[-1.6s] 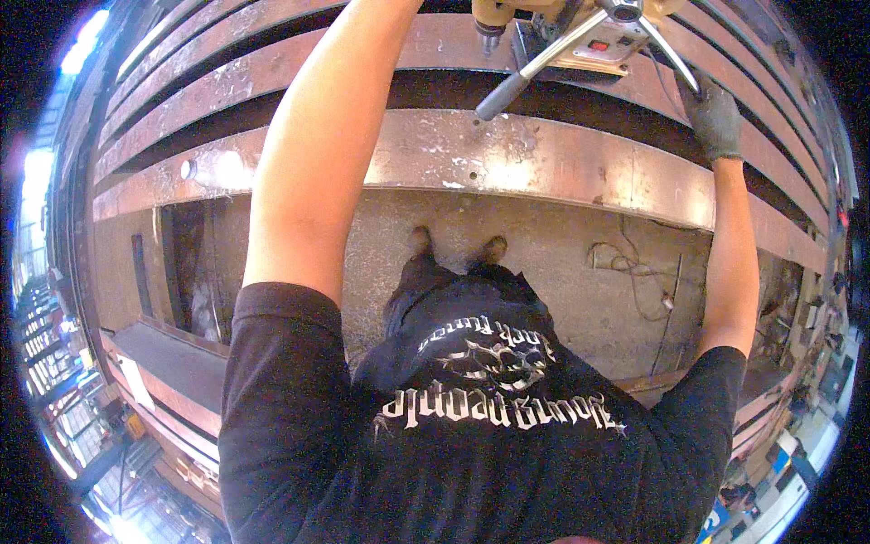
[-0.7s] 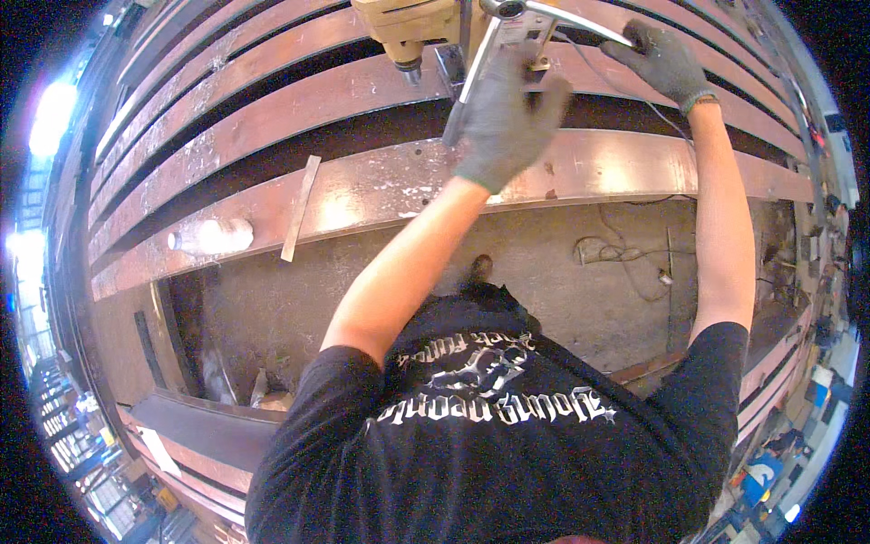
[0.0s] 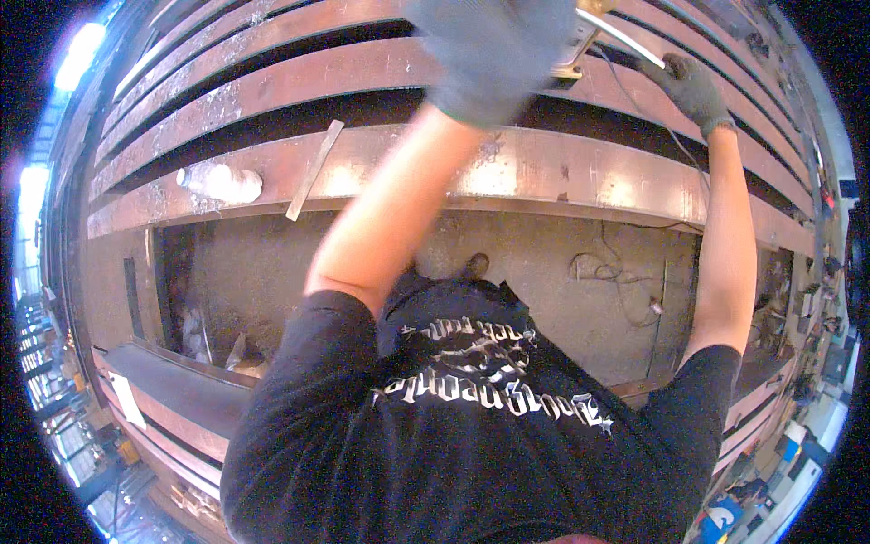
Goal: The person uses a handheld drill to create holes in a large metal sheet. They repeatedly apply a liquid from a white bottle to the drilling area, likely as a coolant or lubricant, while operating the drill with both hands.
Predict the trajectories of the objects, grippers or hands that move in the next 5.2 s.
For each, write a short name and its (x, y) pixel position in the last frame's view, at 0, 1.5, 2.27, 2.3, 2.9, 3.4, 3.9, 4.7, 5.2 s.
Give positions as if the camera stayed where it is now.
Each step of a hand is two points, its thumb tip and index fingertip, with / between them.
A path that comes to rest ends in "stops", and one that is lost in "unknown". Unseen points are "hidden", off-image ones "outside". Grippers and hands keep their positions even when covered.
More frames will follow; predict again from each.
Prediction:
yellow magnetic drill with feed handle: (576, 44) (510, 43) (458, 24) (434, 25) (408, 25) (396, 32) (426, 29) (420, 27) (415, 23)
plastic bottle of white coolant: (222, 182) (222, 182) (222, 182) (203, 202) (209, 174) (364, 172) (425, 190) stops
left hand: outside (274, 65)/(230, 44) (236, 200)/(202, 226) (238, 198)/(202, 224) (247, 165)/(220, 168) (370, 164)/(384, 158) (425, 168)/(449, 178) (431, 166)/(452, 179) (431, 167)/(455, 184)
right hand: (644, 65)/(668, 73) (499, 77)/(490, 102) outside (279, 10)/outside (307, 4)/outside (313, 8)/outside outside outside outside

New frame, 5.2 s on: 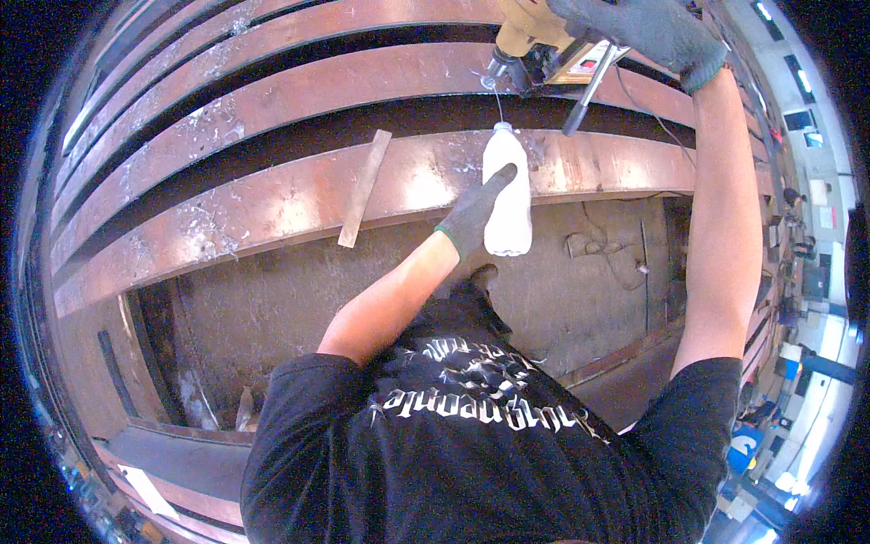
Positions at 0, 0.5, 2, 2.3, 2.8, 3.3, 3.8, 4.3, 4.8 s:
yellow magnetic drill with feed handle: (563, 41) (565, 32) (556, 11) (558, 15) (559, 31) outside stops
left hand: (510, 170)/(521, 185) (510, 168)/(518, 178) (513, 169)/(521, 187) (511, 169)/(520, 186) (503, 170)/(515, 184) (498, 166)/(510, 179) stops
right hand: outside (562, 2)/outside (556, 10)/(551, 4) (550, 9)/(549, 3) (534, 4)/outside (522, 22)/(533, 9) (513, 22)/(529, 13) (510, 27)/(523, 14) (510, 28)/(525, 18)

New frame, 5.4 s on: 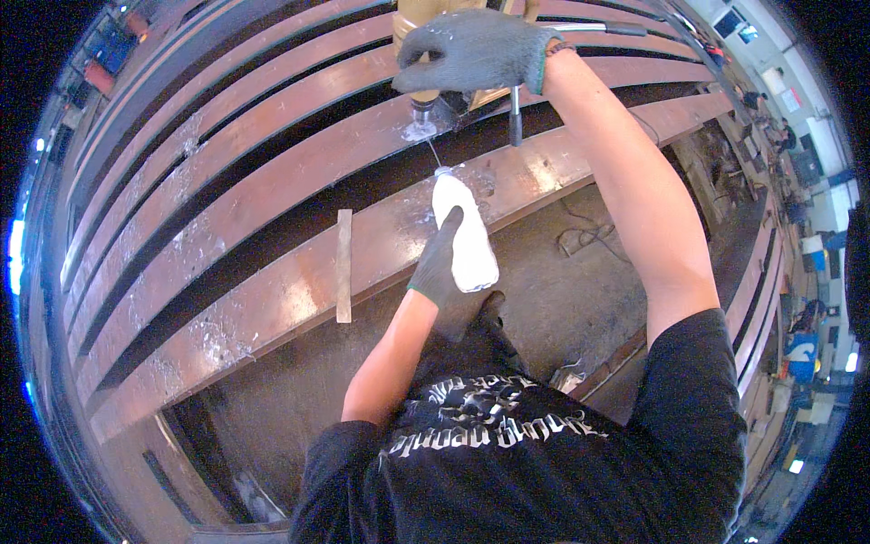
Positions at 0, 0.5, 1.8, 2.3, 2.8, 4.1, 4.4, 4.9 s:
yellow magnetic drill with feed handle: (451, 34) (439, 42) (505, 34) (503, 30) (486, 36) (483, 39) (487, 41) (481, 34)
plastic bottle of white coolant: (464, 231) (466, 231) (476, 242) (479, 239) (487, 242) (483, 237) stops
left hand: (457, 208)/(476, 216) (459, 210)/(478, 220) (488, 62)/(460, 51) (478, 40)/(440, 31) (470, 50)/(430, 51) (473, 51)/(437, 52) (473, 56)/(445, 50) (475, 61)/(454, 52)
right hand: (403, 81)/(420, 60) (404, 80)/(418, 60) (472, 257)/(471, 250) (476, 256)/(474, 247) (484, 255)/(477, 249) (482, 251)/(475, 247) (481, 252)/(475, 249) (483, 245)/(474, 234)

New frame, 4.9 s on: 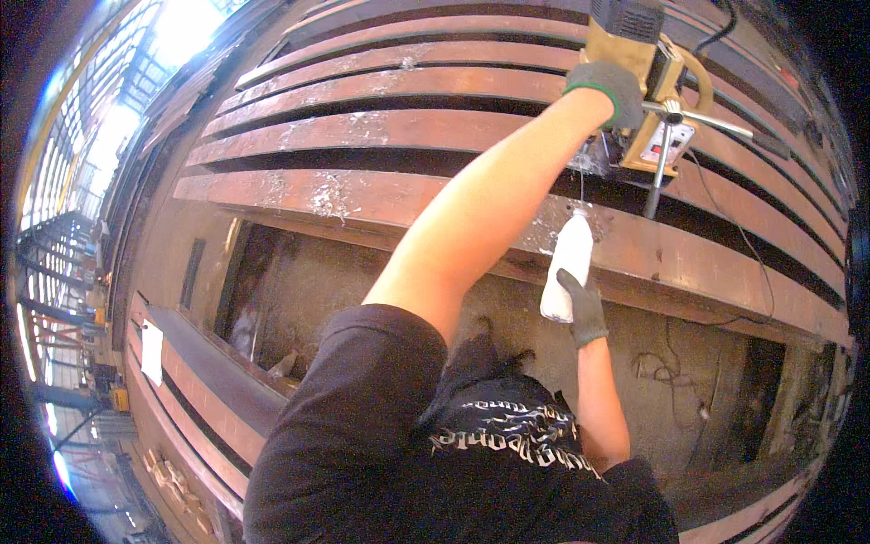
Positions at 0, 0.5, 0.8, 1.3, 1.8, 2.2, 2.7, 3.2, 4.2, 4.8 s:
yellow magnetic drill with feed handle: (642, 98) (638, 82) (641, 80) (646, 86) (643, 96) stops
left hand: (626, 116)/(618, 104) (631, 117)/(619, 101) (632, 119)/(618, 104) (629, 118)/(614, 108) (619, 111)/(599, 102) (617, 116)/(602, 107) (618, 117)/(603, 108) (615, 117)/(599, 109) stops

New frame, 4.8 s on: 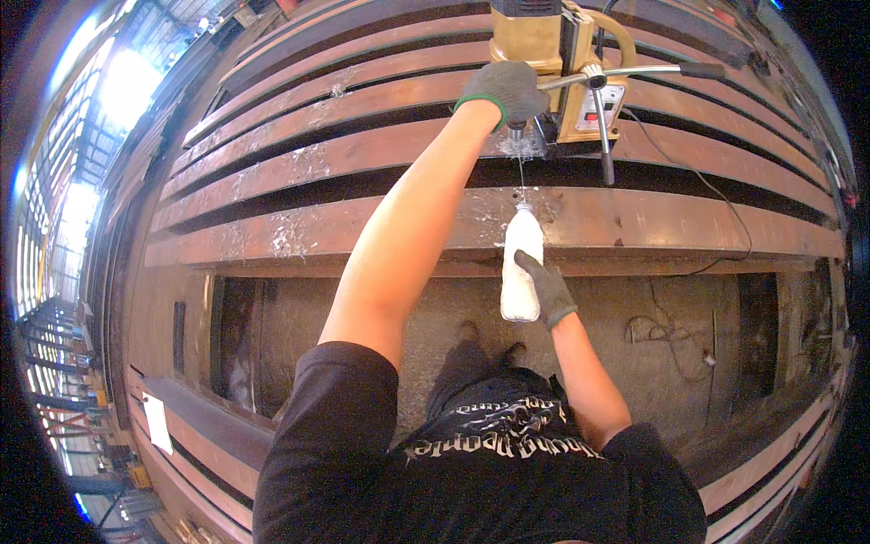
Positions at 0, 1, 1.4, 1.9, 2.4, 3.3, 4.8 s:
yellow magnetic drill with feed handle: (560, 68) (559, 73) (555, 86) (557, 89) (565, 86) (555, 70) (560, 63)
left hand: (537, 100)/(521, 98) (537, 101)/(514, 102) (544, 99)/(514, 105) (541, 100)/(519, 97) (538, 104)/(514, 109) (510, 99)/(493, 91) (522, 106)/(501, 106)

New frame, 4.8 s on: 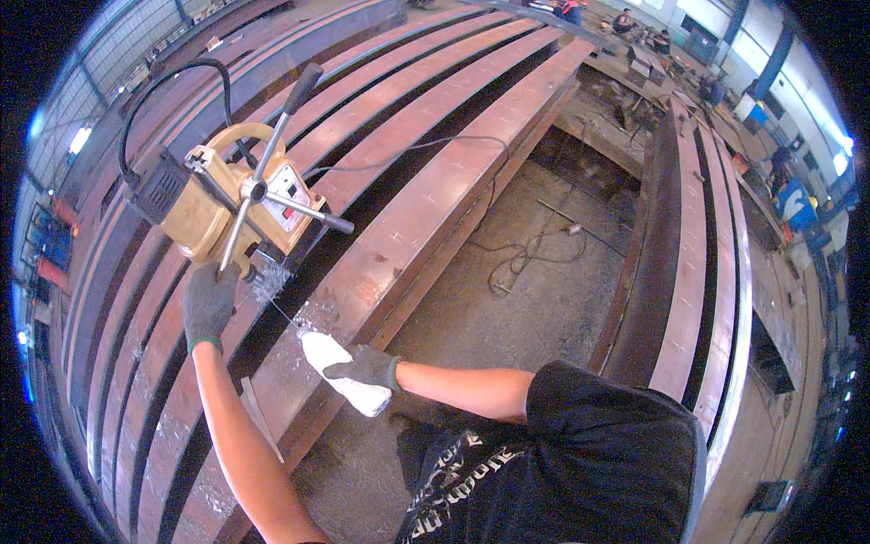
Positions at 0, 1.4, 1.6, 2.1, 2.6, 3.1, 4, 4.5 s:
yellow magnetic drill with feed handle: (228, 201) (231, 199) (230, 200) (229, 202) (234, 196) (230, 205) (247, 198) (254, 204)
plastic bottle of white coolant: (343, 373) (341, 371) (342, 370) (343, 369) (344, 366) (364, 326) (412, 170) (411, 172)
left hand: (231, 267)/(222, 279) (237, 265)/(229, 280) (236, 264)/(228, 278) (237, 265)/(231, 284) (243, 262)/(236, 281) (222, 188)/(195, 190) (314, 31)/(289, 41) (308, 37)/(289, 44)
right hand: (325, 374)/(335, 368) (323, 371)/(332, 355) (323, 371)/(330, 353) (324, 372)/(332, 358) (323, 364)/(330, 340) (368, 342)/(365, 307) (401, 203)/(429, 184) (288, 215)/(298, 186)

